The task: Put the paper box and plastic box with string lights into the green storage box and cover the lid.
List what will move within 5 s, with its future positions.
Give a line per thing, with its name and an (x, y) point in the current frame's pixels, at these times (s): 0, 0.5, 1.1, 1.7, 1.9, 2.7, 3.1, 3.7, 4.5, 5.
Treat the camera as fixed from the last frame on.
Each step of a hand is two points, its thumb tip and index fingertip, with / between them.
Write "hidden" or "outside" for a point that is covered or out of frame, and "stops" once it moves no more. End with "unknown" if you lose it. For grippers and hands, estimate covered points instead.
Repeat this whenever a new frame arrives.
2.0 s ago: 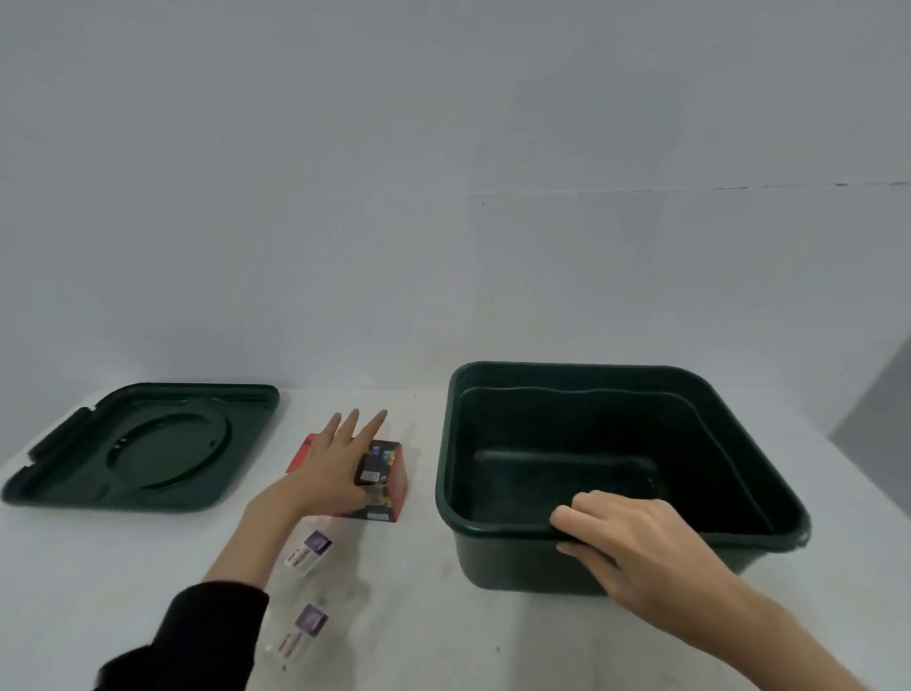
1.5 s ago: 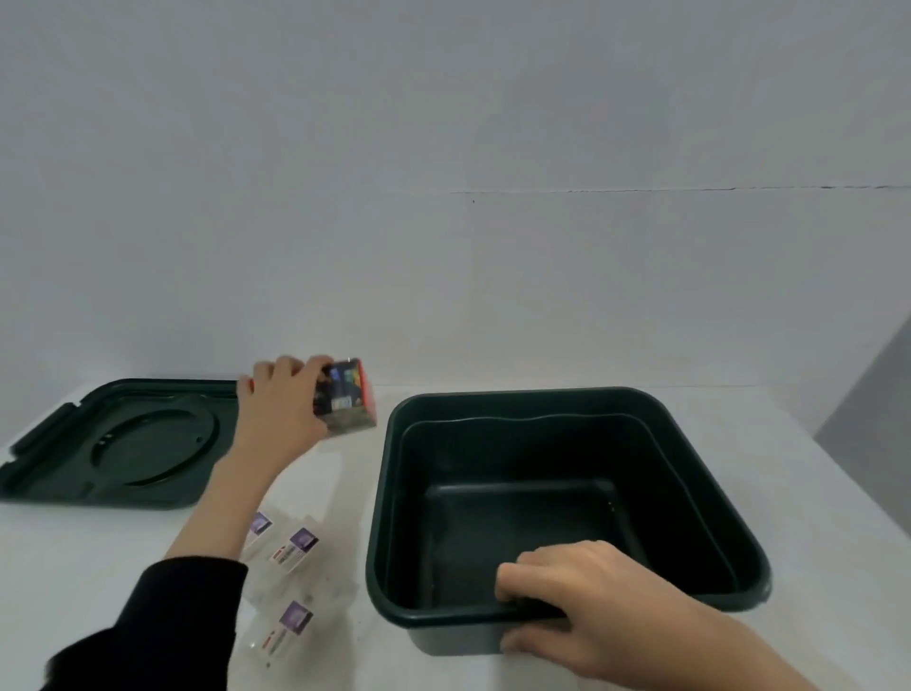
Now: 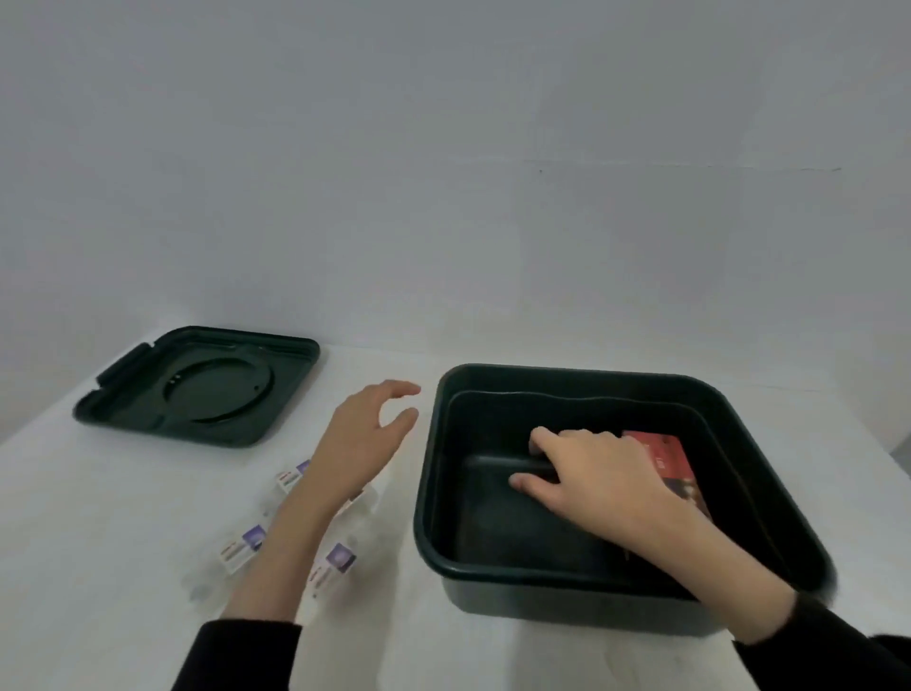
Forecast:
clear plastic string-light box: (329, 573) (338, 570) (453, 422) (490, 460) (494, 475) stops
clear plastic string-light box: (353, 502) (353, 502) (353, 502) (353, 502) (333, 497) (377, 405) (451, 417) (496, 422) (560, 481) hidden
left hand: (417, 403)/(424, 382) (373, 577)/(344, 509) (460, 453)/(460, 354) (351, 455)/(355, 413) (347, 484)/(344, 443) (390, 437)/(390, 354) (468, 461)/(441, 359) (502, 455)/(489, 363) (510, 451)/(517, 403) (380, 442)/(372, 416)
right hand: (502, 462)/(524, 432) (456, 505)/(468, 469) (448, 485)/(443, 345) (484, 474)/(503, 442) (501, 487)/(500, 444) (434, 432)/(433, 349) (478, 456)/(472, 377) (505, 459)/(493, 391) (568, 488)/(557, 456) (462, 483)/(450, 443)

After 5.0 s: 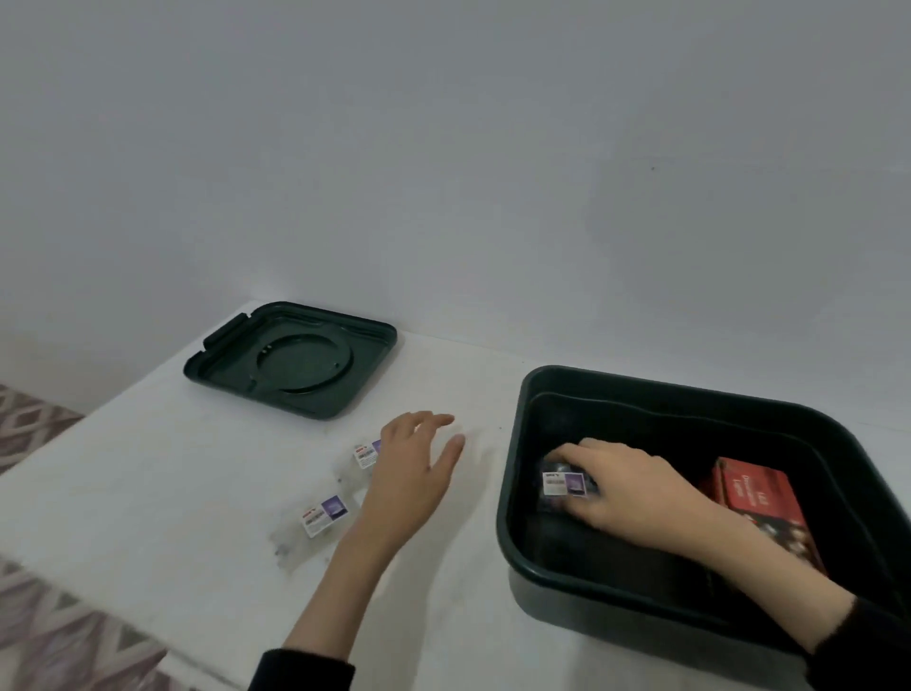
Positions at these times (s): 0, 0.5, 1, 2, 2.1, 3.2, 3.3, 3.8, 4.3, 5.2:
clear plastic string-light box: (363, 460) (379, 449) (511, 411) (526, 419) (529, 417) (604, 560) stops
clear plastic string-light box: (313, 524) (313, 524) (313, 524) (322, 516) (330, 488) (652, 440) (648, 409) (637, 391) (649, 390) (639, 391)
left hand: (461, 433)/(453, 407) (383, 477)/(366, 427) (509, 431)/(495, 353) (332, 541)/(308, 484) (348, 516)/(320, 460) (623, 465)/(662, 375) (629, 432)/(599, 322) (624, 381)/(634, 366) (630, 382)/(638, 361) (627, 383)/(619, 357)
right hand: (543, 487)/(531, 444) (536, 477)/(529, 461) (505, 447)/(512, 340) (519, 459)/(527, 379) (519, 450)/(530, 375) (661, 392)/(624, 401) (664, 391)/(631, 390) (696, 384)/(703, 355) (649, 402)/(641, 374) (679, 400)/(666, 383)

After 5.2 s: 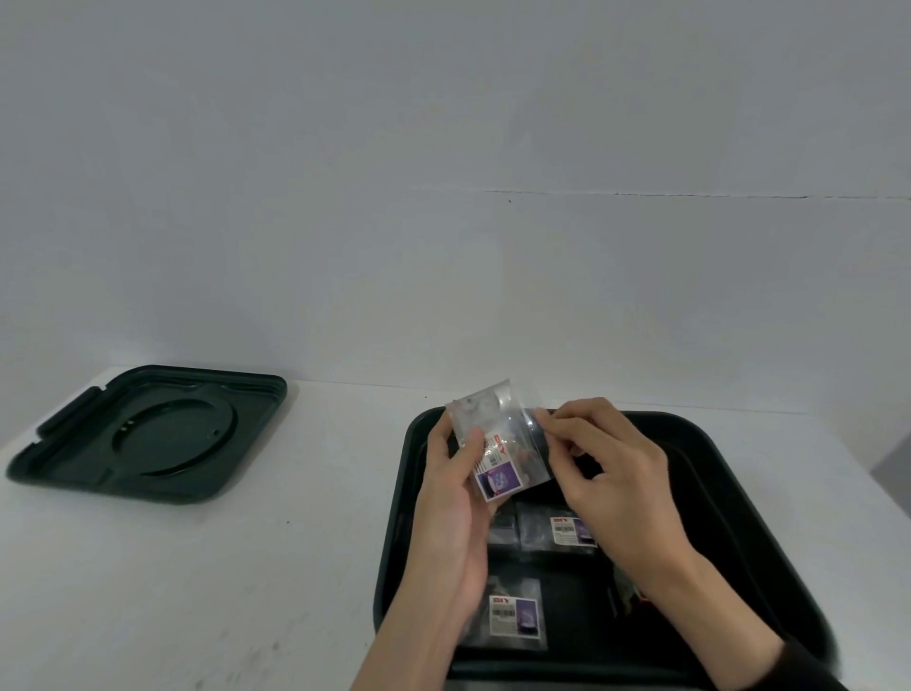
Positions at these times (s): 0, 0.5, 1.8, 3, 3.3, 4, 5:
clear plastic string-light box: (505, 613) (505, 613) (505, 613) (505, 613) (505, 613) (499, 626) (478, 601)
clear plastic string-light box: (498, 440) (492, 438) (495, 443) (508, 452) (517, 462) (563, 516) (565, 593)
left hand: (493, 429)/(489, 398) (480, 425)/(475, 394) (482, 428)/(474, 394) (503, 495)/(484, 408) (517, 501)/(495, 421) (484, 631)/(539, 605) (483, 575)/(527, 524)
right hand: (547, 436)/(534, 419) (529, 446)/(511, 412) (528, 451)/(518, 429) (515, 491)/(534, 375) (523, 500)/(541, 383) (557, 547)/(540, 486) (566, 626)/(527, 535)

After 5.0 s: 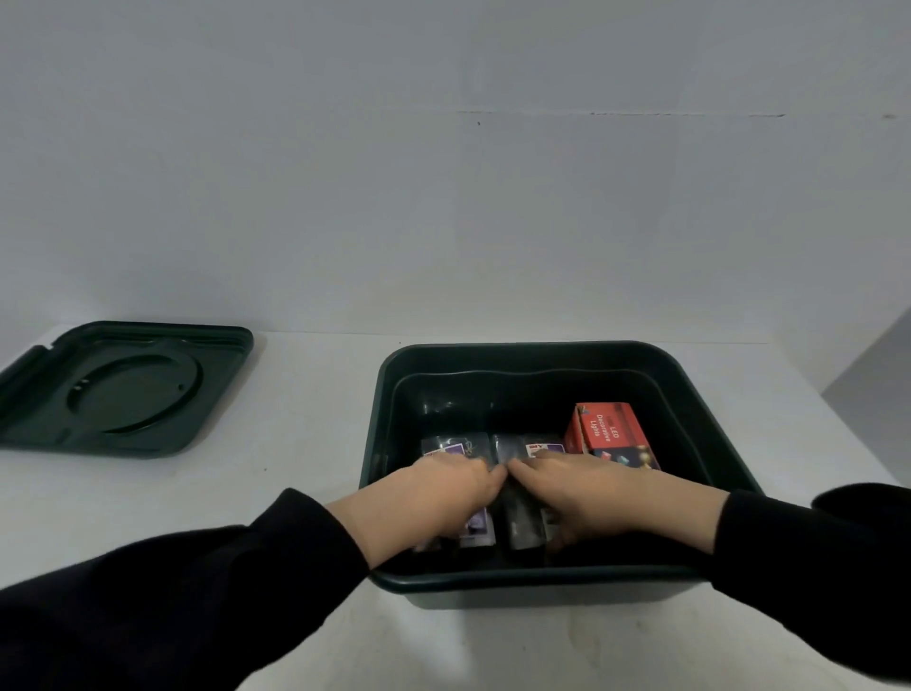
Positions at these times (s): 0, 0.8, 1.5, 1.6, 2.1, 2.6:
green lid with grey handle: (121, 389) (114, 390) (134, 313) (132, 205) (491, 297) (525, 428)
clear plastic string-light box: (458, 527) (425, 502) (425, 502) (425, 502) (425, 502) hidden
clear plastic string-light box: (541, 516) (528, 512) (511, 507) (511, 507) (511, 507) hidden
left hand: (462, 504)/(504, 456) (236, 436)/(206, 390) (118, 190)/(117, 215) (18, 66)/(59, 98) (276, 266)/(319, 275) (369, 383)/(361, 388)
right hand: (542, 544)/(505, 466) (427, 576)/(350, 506) (418, 401)/(400, 392) (441, 356)/(434, 326) (692, 268)/(638, 275) (659, 377)/(627, 396)

